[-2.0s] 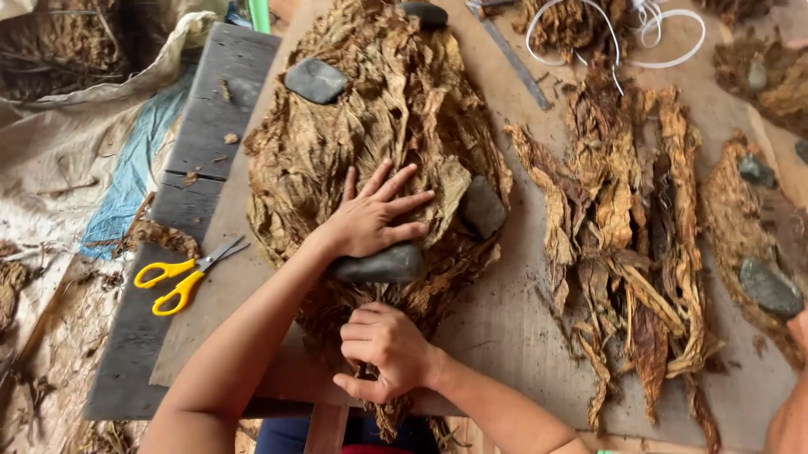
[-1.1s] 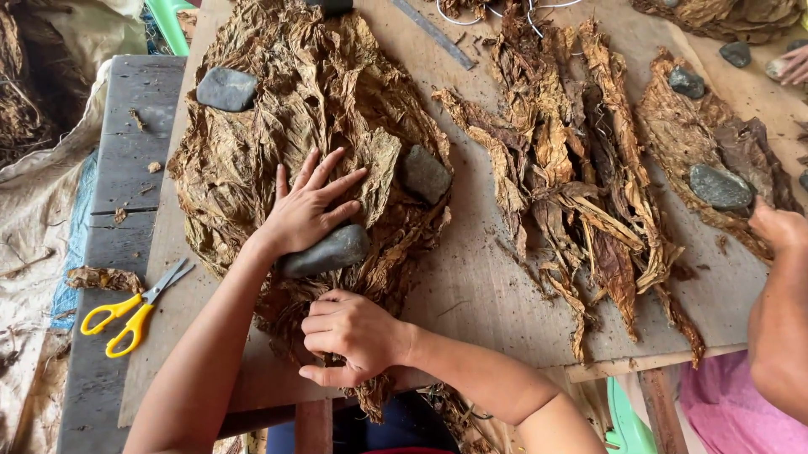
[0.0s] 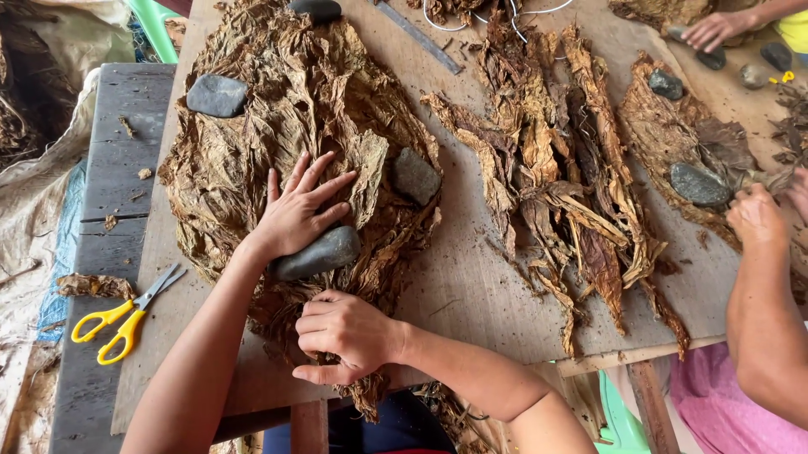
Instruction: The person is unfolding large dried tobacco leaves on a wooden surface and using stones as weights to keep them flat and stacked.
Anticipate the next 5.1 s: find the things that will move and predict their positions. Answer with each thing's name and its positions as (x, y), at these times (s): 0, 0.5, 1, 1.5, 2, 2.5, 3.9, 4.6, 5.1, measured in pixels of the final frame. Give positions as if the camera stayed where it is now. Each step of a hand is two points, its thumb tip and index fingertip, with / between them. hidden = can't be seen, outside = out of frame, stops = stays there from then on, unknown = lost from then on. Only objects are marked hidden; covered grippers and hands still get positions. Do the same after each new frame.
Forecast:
broad tan tobacco leaf: (300, 139) (304, 138) (302, 138) (302, 138) (300, 131) (287, 124) (286, 134) (265, 138) (291, 130)
left hand: (348, 207)/(357, 173) (348, 208)/(357, 173) (349, 207)/(357, 173) (351, 206)/(359, 172) (349, 202)/(339, 150) (343, 200)/(338, 153) (223, 100)/(254, 89) (167, 143)/(185, 103) (305, 153)/(312, 140)
right hand: (296, 373)/(319, 353) (298, 375)/(323, 356) (296, 375)/(322, 354) (300, 375)/(321, 352) (290, 373)/(321, 353) (278, 365)/(294, 350) (267, 125)/(272, 91) (273, 120)/(298, 84) (278, 18)/(276, 19)

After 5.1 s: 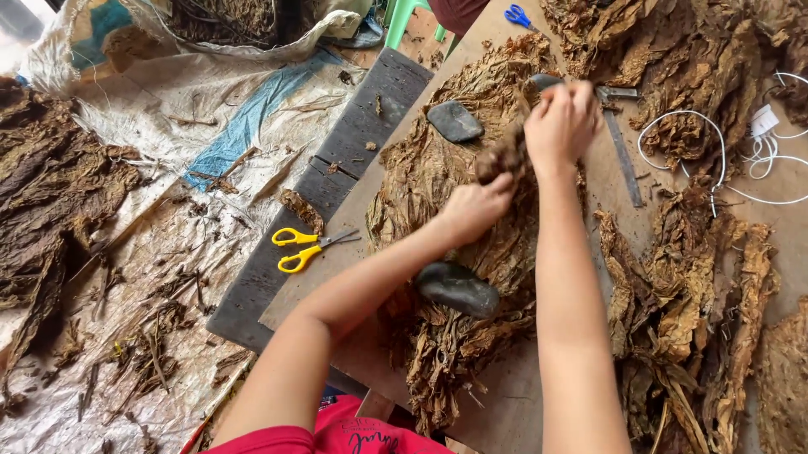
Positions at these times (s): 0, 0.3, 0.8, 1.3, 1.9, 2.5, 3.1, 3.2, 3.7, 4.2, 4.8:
flat blue-gray stone: (454, 122) (445, 117) (480, 84) (423, 134) (426, 146) stops
rough angular gray-green stone: (558, 268) (558, 268) (558, 268) (558, 268) (560, 258) (542, 280) (550, 382) (563, 334) (530, 258) (536, 269) (536, 269)
broad tan tobacco leaf: (495, 179) (469, 189) (449, 182) (452, 189) (491, 192) (501, 199) (480, 190) (484, 192) (494, 186) (484, 202) (485, 215)
left hand: (494, 203)/(506, 198) (489, 209)/(485, 212) (438, 158)/(464, 108) (407, 154)/(410, 111) (549, 301)/(569, 298) (557, 269)/(558, 270) (504, 389)/(555, 361) (506, 379)/(538, 341) (504, 277)/(537, 240) (518, 136)/(533, 124) (551, 98)/(547, 86)
right hand: (547, 100)/(544, 99) (441, 123)/(469, 100) (481, 84)/(482, 73) (419, 133)/(430, 114) (539, 177)/(538, 183) (553, 222)/(561, 210) (560, 221)/(554, 221) (564, 224)/(562, 223) (574, 247)/(574, 249) (572, 205)/(573, 209) (516, 117)/(522, 121)

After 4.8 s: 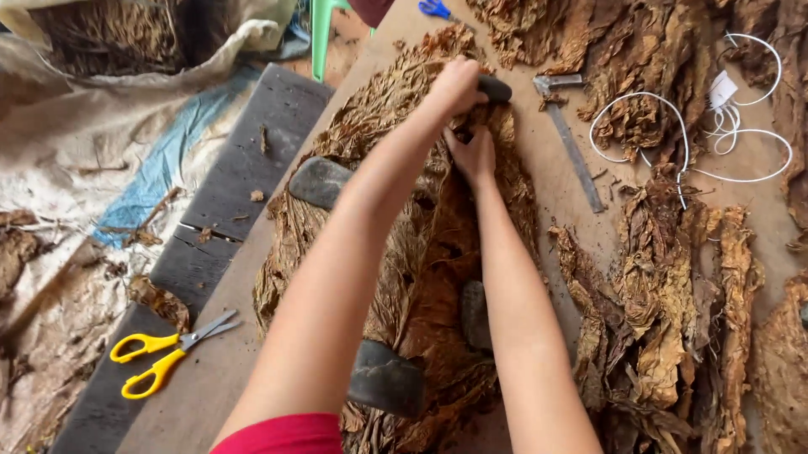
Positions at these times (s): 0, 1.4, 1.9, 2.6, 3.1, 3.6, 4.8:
flat blue-gray stone: (321, 183) (321, 183) (321, 183) (321, 183) (321, 183) (321, 183) (345, 191)
smooth black oval stone: (489, 88) (516, 4) (484, 86) (465, 87) stops
rough angular gray-green stone: (476, 315) (476, 315) (476, 315) (476, 315) (479, 318) (505, 247) (505, 248)
broad tan tobacco leaf: (427, 240) (422, 188) (419, 213) (403, 217) (403, 194) (417, 205) (416, 243)
left hand: (482, 98)/(476, 84) (496, 33)/(496, 7) (474, 109)/(472, 67) (505, 220)/(497, 199) (456, 345)/(466, 284) (521, 257)/(496, 231) (377, 118)/(392, 94)
right hand: (443, 126)/(452, 128) (588, 26)/outside (518, 134)/(532, 124) (512, 191)/(521, 183) (515, 227)/(520, 209) (545, 252)/(560, 237) (345, 202)/(348, 167)

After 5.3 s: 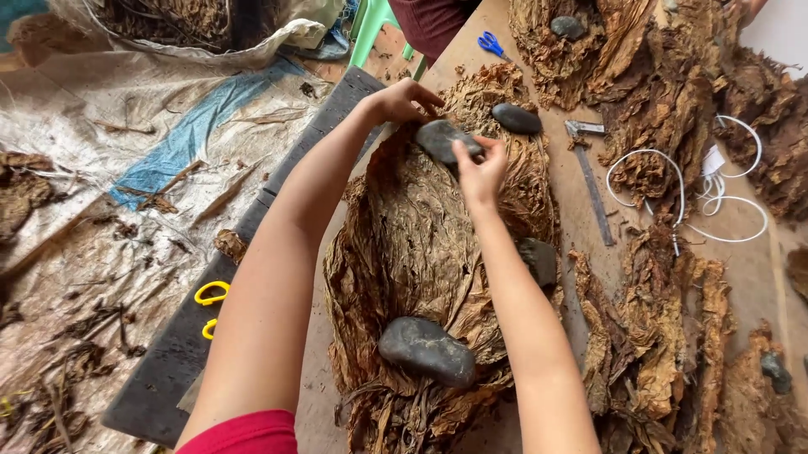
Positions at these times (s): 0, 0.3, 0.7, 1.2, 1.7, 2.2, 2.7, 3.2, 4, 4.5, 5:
broad tan tobacco leaf: (442, 233) (446, 238) (464, 232) (464, 210) stops
crinkled golden-brown tobacco leaf: hidden hidden hidden hidden (644, 409) (695, 379) (635, 353) (623, 291) (555, 258) (562, 281) (569, 290)
bunch of shriveled tobacco leaves: (656, 347) (656, 347) (656, 347) (656, 347) (656, 347) (692, 433) outside stops
left hand: (426, 127)/(445, 104) (412, 171)/(442, 145) (372, 294)/(403, 242) (374, 307)/(388, 286) (457, 306)/(474, 284) (585, 327)/(594, 307) (550, 285)/(562, 275) (544, 277)/(553, 259) (532, 290)/(538, 240) (542, 311)/(564, 289) (512, 282)/(547, 258)
right hand: (456, 144)/(474, 139) (430, 184)/(456, 161) (459, 310)/(478, 271) (531, 305)/(539, 300) (624, 372)/(647, 375) (793, 390)/(791, 389) (698, 372)/(699, 367) (647, 280)/(652, 277) (587, 283)/(593, 283) (554, 300)/(564, 280) (592, 301)/(585, 311)

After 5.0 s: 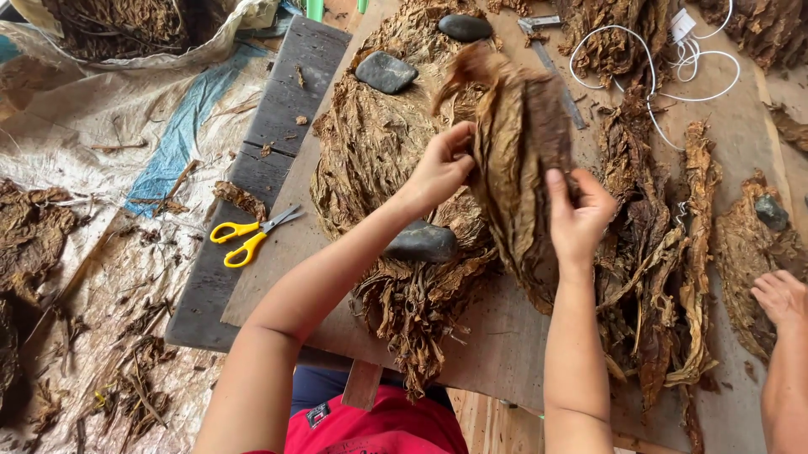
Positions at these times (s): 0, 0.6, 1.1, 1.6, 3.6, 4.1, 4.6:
crinkled golden-brown tobacco leaf: (520, 164) (514, 147) (554, 183) (488, 137) (485, 85) (491, 120) (480, 123)
left hand: (470, 172)/(495, 141) (513, 172)/(510, 161) (498, 155)/(505, 168) (462, 101)/(469, 113) (466, 17)/(437, 11) (466, 176)/(455, 171) (442, 168)/(426, 167)
right hand: (542, 167)/(538, 179) (483, 194)/(534, 137) (621, 219)/(638, 193) (691, 211)/(737, 200) (483, 171)/(471, 171) (477, 159)/(456, 164) (486, 204)/(486, 196)

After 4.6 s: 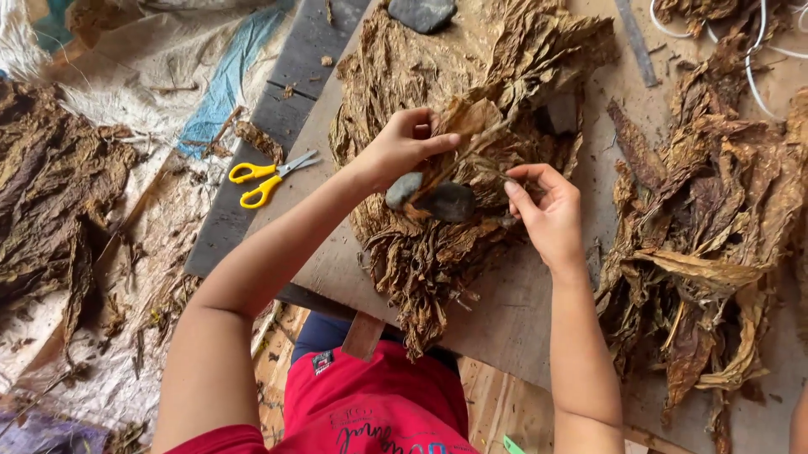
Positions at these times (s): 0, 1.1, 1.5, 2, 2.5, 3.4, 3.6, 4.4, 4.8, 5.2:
large oblong dark gray stone: (431, 198) (426, 195) (517, 230) (442, 216) stops
crinkled golden-brown tobacco leaf: (511, 88) (526, 98) (488, 110) (488, 98) (503, 93) (539, 16) (560, 12) (491, 54) (461, 63) (471, 73)
left hand: (462, 139)/(445, 137) (515, 155)/(488, 63) (453, 239)/(409, 153) (415, 244)/(401, 179) (469, 56)/(461, 44) outside outside (385, 41)/outside (385, 41)/outside (485, 84)/(499, 75)
right hand: (510, 184)/(511, 174) (415, 214)/(430, 174) (500, 263)/(502, 203) (522, 140)/(527, 132) (556, 38)/(562, 48) (633, 1)/outside outside (604, 56)/(606, 49) (459, 49)/(489, 20) outside

